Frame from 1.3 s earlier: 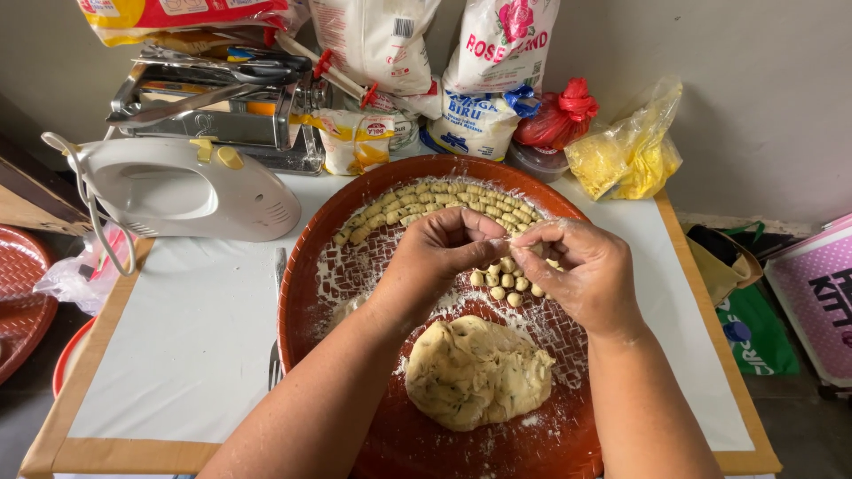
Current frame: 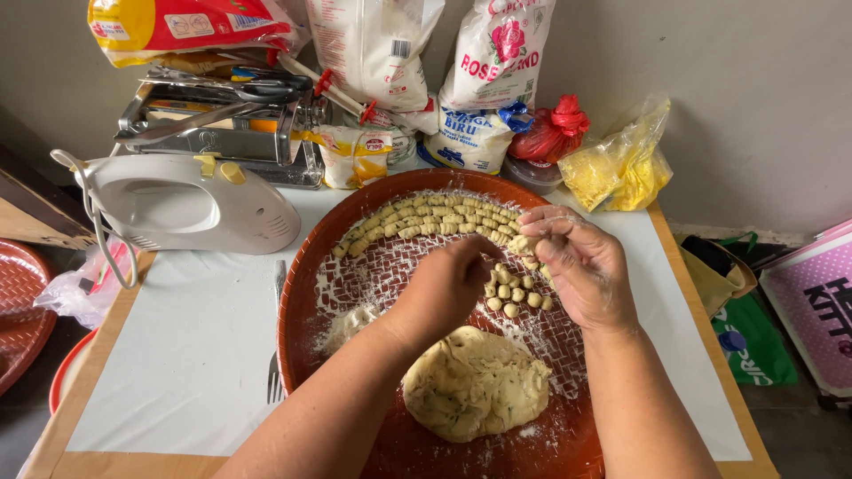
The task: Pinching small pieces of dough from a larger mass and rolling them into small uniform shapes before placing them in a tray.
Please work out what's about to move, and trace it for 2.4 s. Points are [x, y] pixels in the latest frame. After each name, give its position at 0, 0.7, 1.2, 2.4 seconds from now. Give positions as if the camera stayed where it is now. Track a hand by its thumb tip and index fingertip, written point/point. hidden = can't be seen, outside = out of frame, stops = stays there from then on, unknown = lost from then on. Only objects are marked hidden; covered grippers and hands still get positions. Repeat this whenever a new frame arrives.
small piece of dough: [523, 245] [508, 248] [508, 265] [485, 237]
left hand: [485, 272]/[500, 260] [499, 245]/[499, 244] [500, 258]/[491, 247] [485, 240]/[483, 219]
right hand: [540, 244]/[532, 228] [508, 256]/[509, 242] [516, 273]/[516, 264] [506, 249]/[503, 224]

